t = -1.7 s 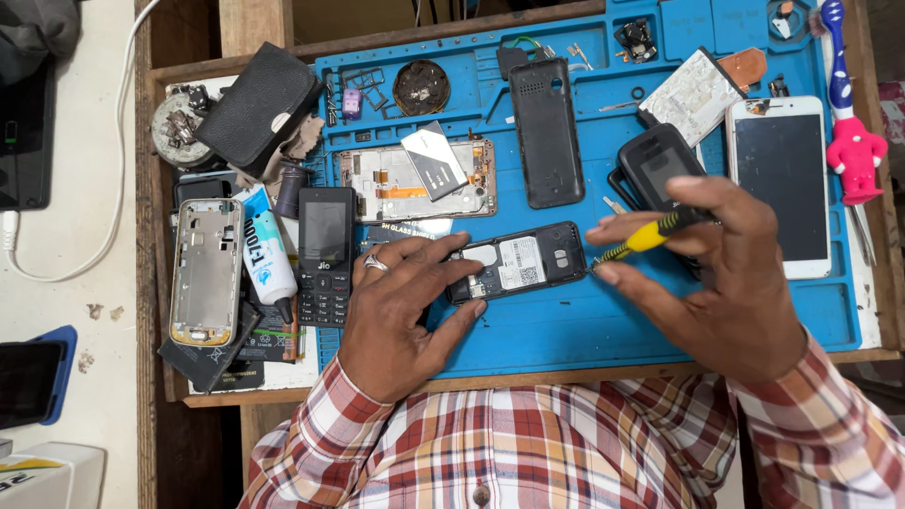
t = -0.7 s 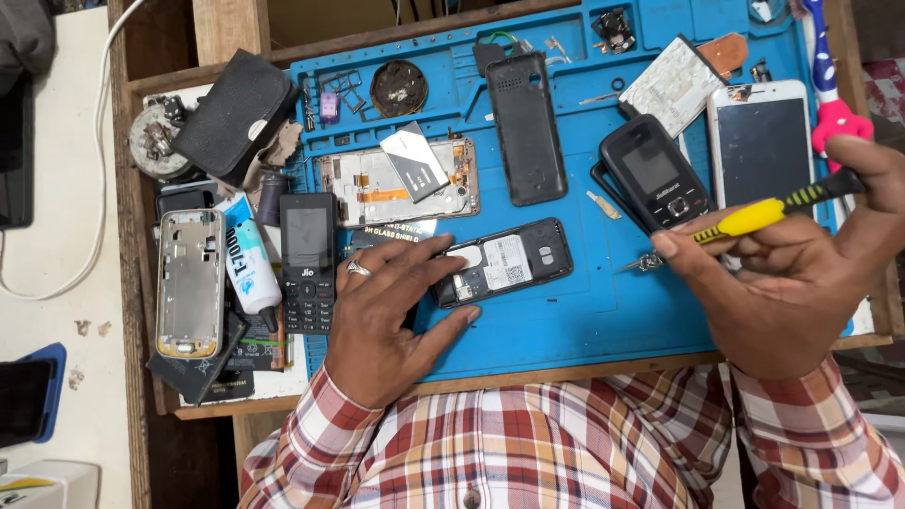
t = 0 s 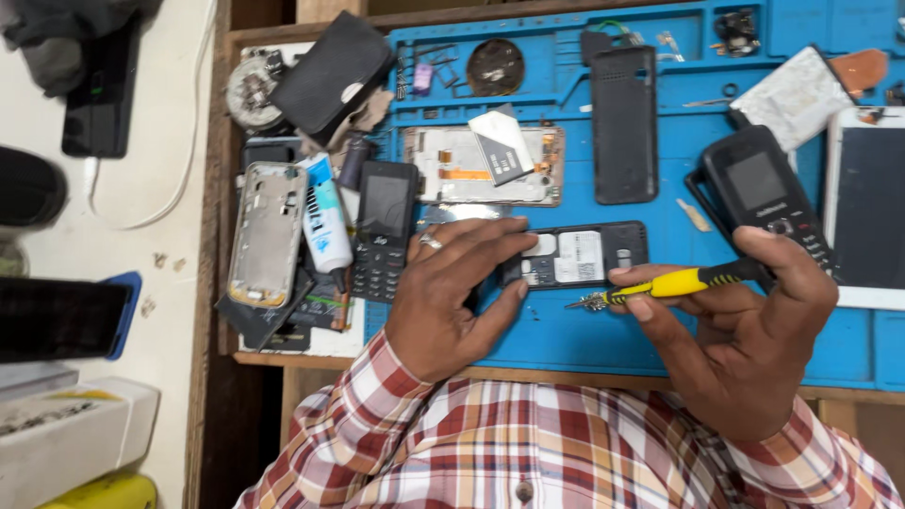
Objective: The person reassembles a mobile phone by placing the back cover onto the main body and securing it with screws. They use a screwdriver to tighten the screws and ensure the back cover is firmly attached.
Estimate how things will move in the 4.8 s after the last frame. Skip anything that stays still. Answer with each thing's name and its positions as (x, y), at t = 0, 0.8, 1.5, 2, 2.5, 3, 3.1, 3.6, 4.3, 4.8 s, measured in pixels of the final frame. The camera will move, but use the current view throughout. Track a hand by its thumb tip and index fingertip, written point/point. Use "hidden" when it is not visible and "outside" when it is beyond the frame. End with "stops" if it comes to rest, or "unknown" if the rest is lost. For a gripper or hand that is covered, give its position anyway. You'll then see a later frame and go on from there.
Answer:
yellow and black screwdriver: (679, 283) (681, 261) (668, 266) (678, 290) (661, 306) (652, 310) (650, 312) (619, 338) (818, 225) (804, 237)
black phone body with open back and white label: (574, 256) (574, 256) (574, 256) (574, 256) (574, 256) (574, 256) (574, 256) (574, 256) (574, 265) (571, 285)
left hand: (519, 287)/(528, 240) (547, 366)/(527, 313) (542, 340)/(534, 325) (536, 334)/(526, 326) (532, 333)/(524, 329) (531, 331)/(523, 329) (530, 332)/(521, 329) (525, 329)/(517, 327) (539, 310)/(544, 254) (514, 313)/(542, 275)
right hand: (642, 303)/(723, 237) (650, 280)/(649, 254) (637, 283)/(622, 282) (648, 301)/(730, 234) (633, 317)/(720, 261) (622, 322)/(700, 268) (622, 323)/(704, 274) (589, 329)/(638, 294) (786, 243)/outside (763, 255)/outside

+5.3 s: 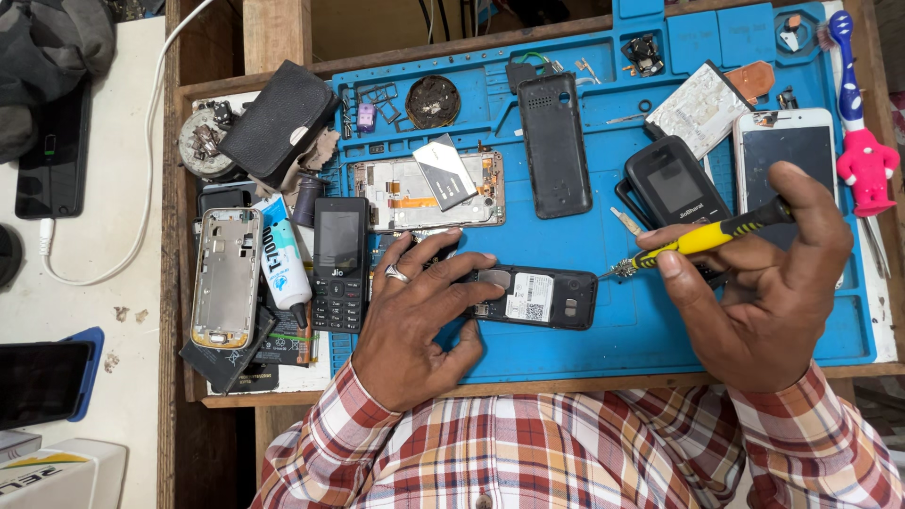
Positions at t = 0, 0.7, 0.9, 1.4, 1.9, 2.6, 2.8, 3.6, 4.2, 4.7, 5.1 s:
yellow and black screwdriver: (700, 239) (756, 233) (756, 242) (745, 244) (696, 277) (652, 334) (659, 332) (654, 354) stops
left hand: (469, 326)/(495, 292) (463, 343)/(462, 327) (464, 368)/(470, 350) (476, 365)/(471, 352) (495, 329)/(498, 308) (491, 324)/(498, 302) (487, 320)/(495, 303) (486, 313)/(486, 300) stops
right hand: (677, 256)/(771, 175) (716, 250)/(693, 238) (712, 255)/(689, 244) (716, 263)/(759, 218) (666, 298)/(763, 220) (616, 333)/(701, 310) (624, 338)/(706, 308) (622, 385)/(613, 352) (633, 398)/(619, 372) (673, 383)/(624, 354) (670, 395)/(624, 351)

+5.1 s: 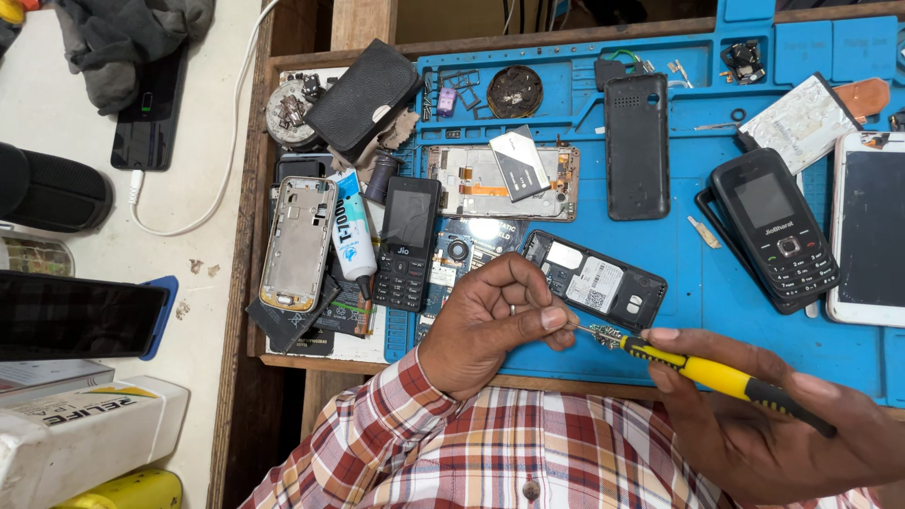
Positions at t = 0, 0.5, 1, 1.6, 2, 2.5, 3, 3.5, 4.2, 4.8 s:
yellow and black screwdriver: (714, 376) (758, 358) (822, 264) (796, 260) (782, 265) (761, 275) (755, 274) (739, 273) (750, 273) (754, 275)
left hand: (552, 313)/(544, 301) (551, 310)/(555, 297) (573, 326)/(579, 290) (571, 329)/(575, 305) stops
right hand: (728, 421)/(679, 369) (711, 355)/(735, 330) (783, 278)/outside (757, 271)/outside (747, 274)/(884, 232) (735, 278)/(852, 239) (703, 285)/(838, 243) (691, 292)/(804, 247) (701, 290)/(818, 239) (701, 290)/(837, 244)

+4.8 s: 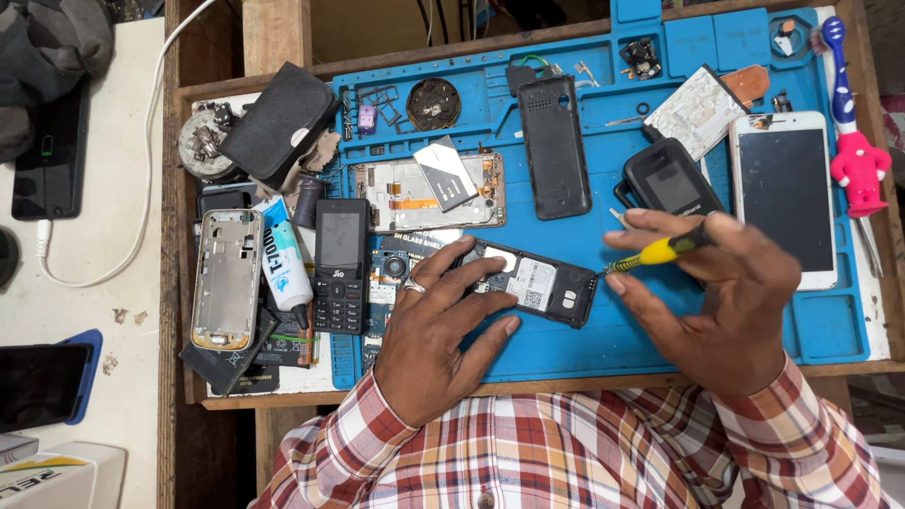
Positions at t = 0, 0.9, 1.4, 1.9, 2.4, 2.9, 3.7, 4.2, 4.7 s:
yellow and black screwdriver: (658, 252) (652, 263) (652, 262) (645, 262) (641, 262) (646, 252) (646, 251) (643, 253) (677, 250)
left hand: (511, 325)/(508, 305) (381, 272)/(377, 213) (368, 270)/(369, 215) (470, 338)/(482, 263) (477, 333)/(473, 261) (477, 334)/(470, 261) (483, 336)/(476, 256) (488, 332)/(482, 256) (493, 340)/(484, 259)
right hand: (619, 271)/(715, 215) (617, 272)/(678, 241) (615, 272)/(682, 230) (604, 268)/(671, 238) (607, 272)/(668, 234) (620, 271)/(692, 230) (611, 270)/(680, 208) (602, 270)/(673, 213) (622, 259)/(733, 229)

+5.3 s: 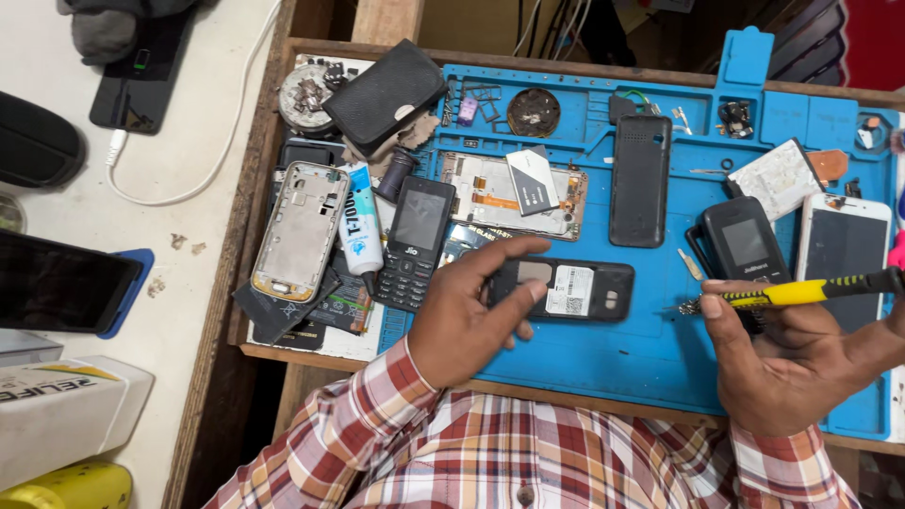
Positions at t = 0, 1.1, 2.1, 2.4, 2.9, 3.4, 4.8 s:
yellow and black screwdriver: (795, 293) (730, 300) (725, 301) (724, 298) (655, 318) (676, 317) (786, 283)
black phone body with open back and white label: (563, 288) (551, 241) (559, 256) (558, 254) (500, 206) (521, 218) (592, 297)
left hand: (540, 294)/(544, 247) (537, 304)/(523, 216) (534, 291)/(534, 236) (534, 289)/(531, 236) (480, 253)/(467, 194) (494, 266)/(485, 196) (571, 308)/(583, 260)
right hand: (723, 309)/(892, 286) (677, 314)/(810, 270) (672, 310)/(762, 276) (672, 309)/(753, 270) (622, 330)/(701, 287) (638, 322)/(651, 320) (755, 292)/(747, 293)

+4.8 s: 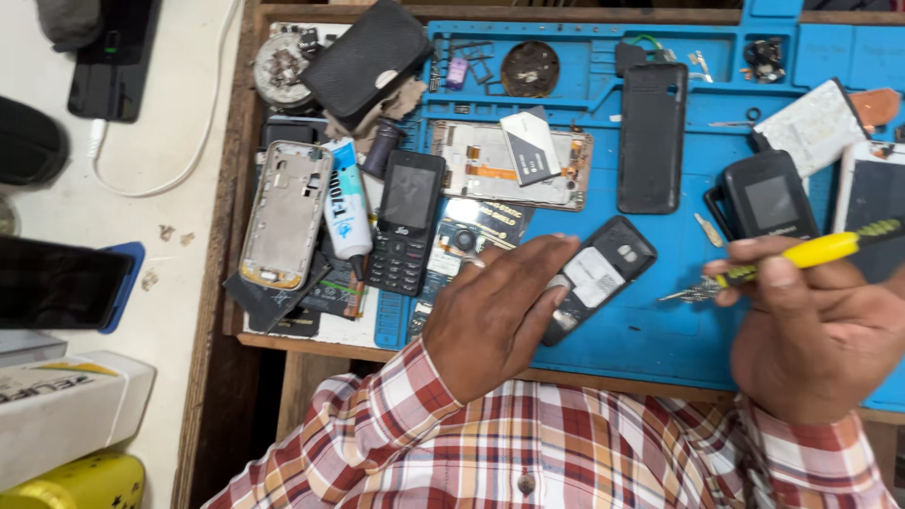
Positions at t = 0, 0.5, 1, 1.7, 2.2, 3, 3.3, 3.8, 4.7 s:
yellow and black screwdriver: (817, 252) (722, 280) (719, 283) (724, 286) (715, 291) (735, 303) (729, 306) (726, 306) (734, 313)
left hand: (561, 293)/(572, 240) (597, 362)/(585, 315) (591, 348)/(582, 331) (586, 341)/(579, 325) (580, 342)/(577, 329) (580, 341)/(581, 330) (582, 343)/(584, 333) (581, 342)/(582, 334) (575, 339)/(576, 330)
right hand: (780, 264)/(771, 265) (692, 288)/(795, 231) (685, 292)/(785, 223) (690, 293)/(798, 238) (678, 297)/(727, 241) (691, 308)/(759, 253) (689, 308)/(708, 280) (687, 308)/(767, 262) (692, 311)/(812, 276)

